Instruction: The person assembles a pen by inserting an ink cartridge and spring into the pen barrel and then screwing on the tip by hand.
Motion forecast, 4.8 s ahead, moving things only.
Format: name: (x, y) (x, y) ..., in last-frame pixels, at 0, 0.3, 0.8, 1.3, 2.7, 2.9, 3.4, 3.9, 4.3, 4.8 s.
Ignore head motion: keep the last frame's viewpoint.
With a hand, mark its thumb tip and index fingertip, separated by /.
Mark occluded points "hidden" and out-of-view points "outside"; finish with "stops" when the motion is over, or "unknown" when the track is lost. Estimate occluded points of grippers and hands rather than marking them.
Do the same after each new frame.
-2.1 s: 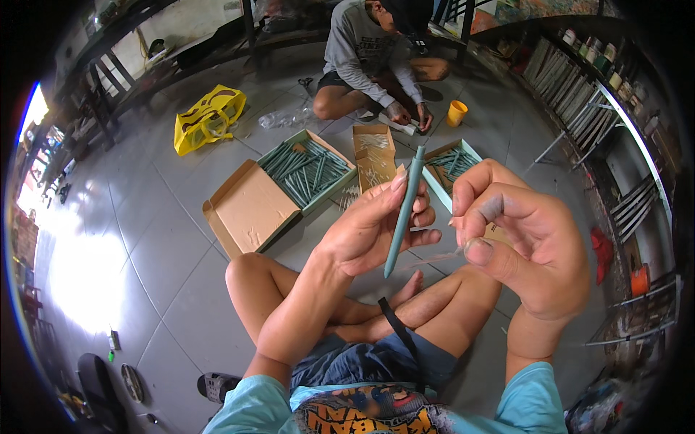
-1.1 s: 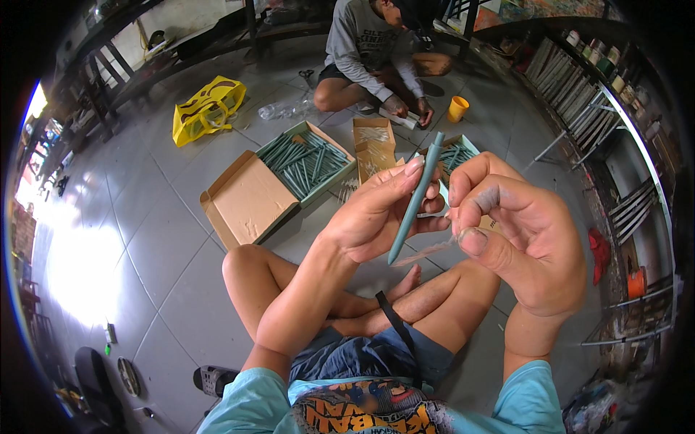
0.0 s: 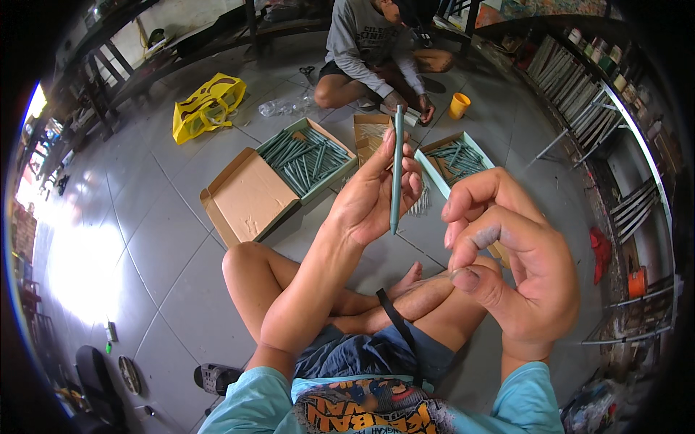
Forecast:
teal pen: (397, 170) (418, 176) (439, 150) (435, 130) (446, 145) (446, 146) (430, 125) (455, 142) stops
clear sticker strip with white lettering: (430, 283) (433, 237) (460, 168) (458, 152) (462, 157) (465, 151) (457, 193) (469, 186) (468, 183) (478, 176)
left hand: (382, 133)/(402, 145) (409, 146)/(431, 154) (430, 122)/(453, 127) (420, 96)/(448, 107) (435, 116)/(448, 106) (441, 118)/(451, 108) (426, 95)/(432, 90) (449, 114)/(458, 106) (449, 116)/(460, 111) (448, 115)/(455, 107)
right hand: (448, 279)/(468, 259) (468, 231)/(470, 223) (491, 159)/(488, 160) (491, 148)/(489, 148) (486, 149)/(482, 153) (488, 143)/(484, 147) (483, 181)/(480, 179) (489, 179)/(488, 181) (492, 178)/(490, 181) (498, 167)/(492, 173)

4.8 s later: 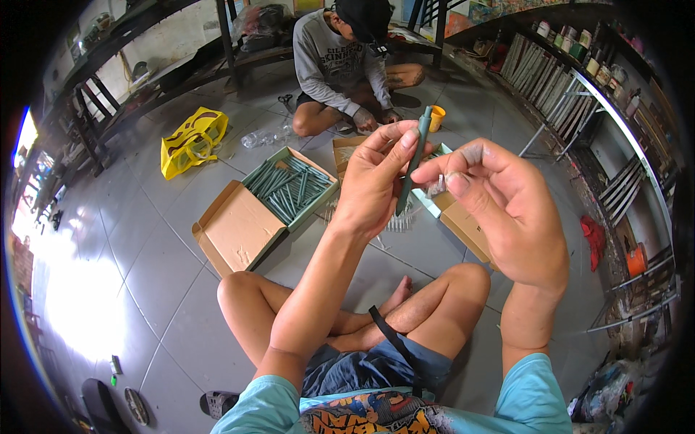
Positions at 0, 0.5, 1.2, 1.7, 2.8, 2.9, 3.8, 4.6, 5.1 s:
teal pen: (415, 162) (428, 171) (405, 172) (412, 181) (414, 176) (414, 177) (409, 175) stops
clear sticker strip with white lettering: (432, 190) (418, 197) (419, 250) (437, 221) (426, 190) (424, 191) (423, 195) stops
left hand: (406, 134)/(414, 125) (417, 141)/(426, 133) (392, 146)/(399, 140) (399, 155)/(418, 153) (404, 146)/(428, 144) (404, 147)/(427, 142) (399, 146)/(419, 145) (397, 143)/(415, 149) (395, 142)/(415, 157)
right hand: (450, 178)/(446, 185) (440, 185)/(439, 186) (444, 244)/(453, 233) (453, 217)/(454, 216) (447, 178)/(443, 185) (445, 178)/(443, 184) (444, 183)/(436, 182) (442, 174)/(439, 185) (440, 177)/(435, 187)

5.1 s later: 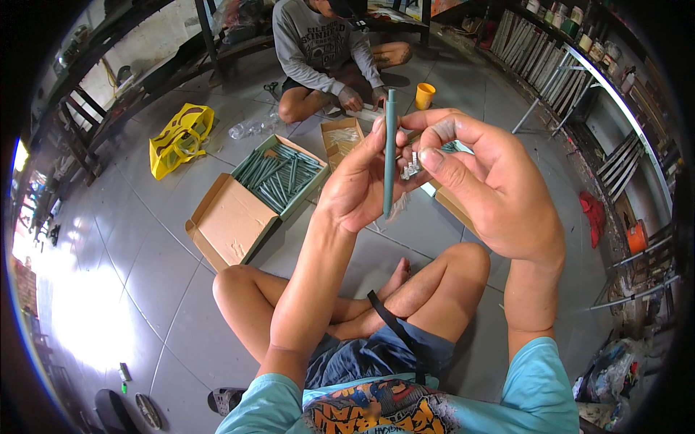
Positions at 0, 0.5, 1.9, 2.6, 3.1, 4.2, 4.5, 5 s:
left hand: (377, 119)/(401, 134) (377, 119)/(400, 128) (380, 121)/(399, 126) (382, 126)/(399, 125) (382, 126)/(404, 125) (383, 127)/(411, 121) (384, 128)/(407, 126) (383, 130)/(409, 127)
right hand: (427, 153)/(422, 165) (426, 153)/(417, 154) (428, 151)/(416, 148) (426, 147)/(417, 145) (424, 145)/(422, 152) (419, 140)/(413, 138) stops

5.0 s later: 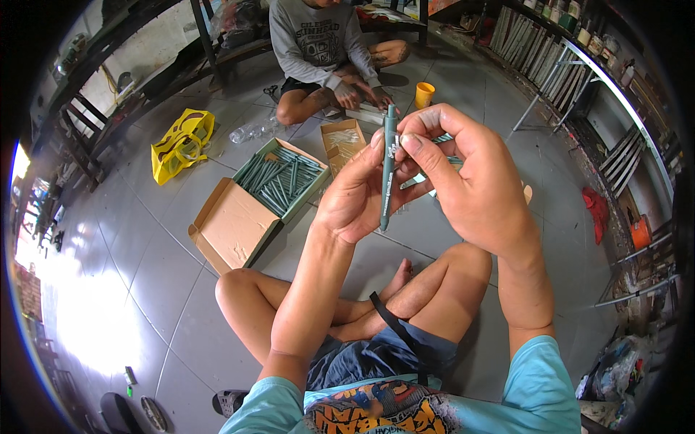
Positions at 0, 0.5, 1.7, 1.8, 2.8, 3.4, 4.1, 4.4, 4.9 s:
teal pen: (389, 167) (389, 169) (392, 173) (392, 173) (391, 178) (391, 184) (343, 173) (339, 168) (337, 169)
clear sticker strip with white lettering: (391, 166) hidden (393, 170) (393, 170) (393, 172) (391, 183) (345, 173) (340, 169) (338, 170)
left hand: (376, 132)/(403, 128) (374, 134)/(404, 130) (378, 142)/(407, 130) (379, 142)/(407, 130) (379, 145)/(413, 132) (382, 150)/(413, 143) (310, 145)/(342, 148) (304, 142)/(341, 146) (307, 148)/(336, 146)

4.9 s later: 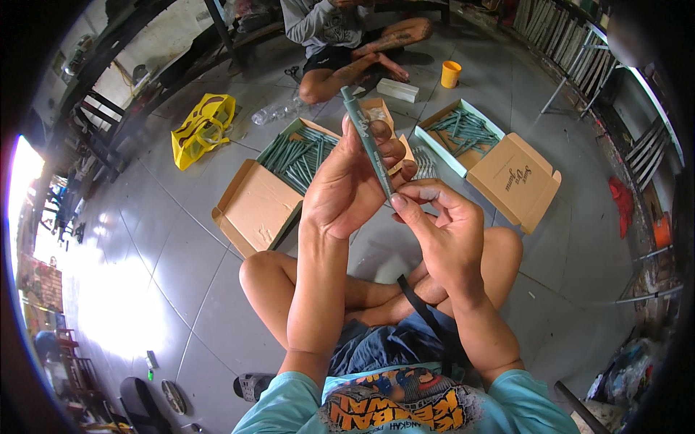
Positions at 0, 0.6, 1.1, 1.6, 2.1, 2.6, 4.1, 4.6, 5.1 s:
teal pen: (369, 146) (372, 150) (372, 154) (372, 153) (375, 155) (382, 157) (371, 152) stops
clear sticker strip with white lettering: (370, 148) (373, 151) (374, 156) (375, 155) (377, 157) (384, 159) (373, 153) stops
left hand: (337, 124)/(368, 122) (335, 123)/(372, 127) (343, 132)/(368, 123) (343, 133)/(369, 124) (340, 126)/(373, 130) (359, 133)/(383, 133) (342, 125)/(368, 120) (335, 121)/(372, 128) (337, 121)/(374, 126)
right hand: (400, 199)/(396, 194) (401, 201)/(394, 202) (400, 206)/(392, 208) (399, 210)/(393, 210) (400, 208)/(394, 209) (391, 215)/(395, 207) (398, 202)/(393, 200) (399, 201)/(390, 205) (398, 204)/(390, 207)

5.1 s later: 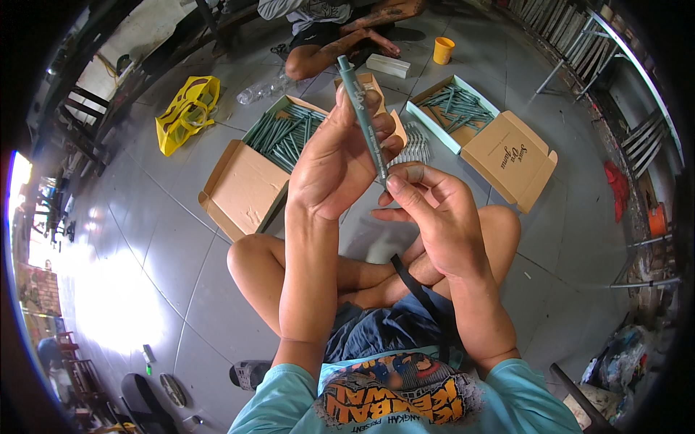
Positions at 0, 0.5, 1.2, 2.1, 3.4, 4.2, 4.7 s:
teal pen: (365, 122) (367, 121) (369, 122) (369, 122) (361, 132) (347, 187) (348, 189)
clear sticker strip with white lettering: (366, 124) (369, 123) (370, 124) (370, 124) (367, 137) (348, 186) (349, 189)
left hand: (322, 89)/(364, 94) (334, 93)/(362, 90) (337, 96)/(362, 80) (340, 97)/(364, 84) (332, 102)/(355, 97) (320, 159)/(337, 155) (325, 171)/(341, 163)
right hand: (392, 180)/(383, 184) (392, 177)/(383, 180) (392, 178)/(387, 181) (391, 178)/(388, 179) (398, 194)/(407, 172) (373, 242)/(373, 234) (366, 242)/(370, 233)

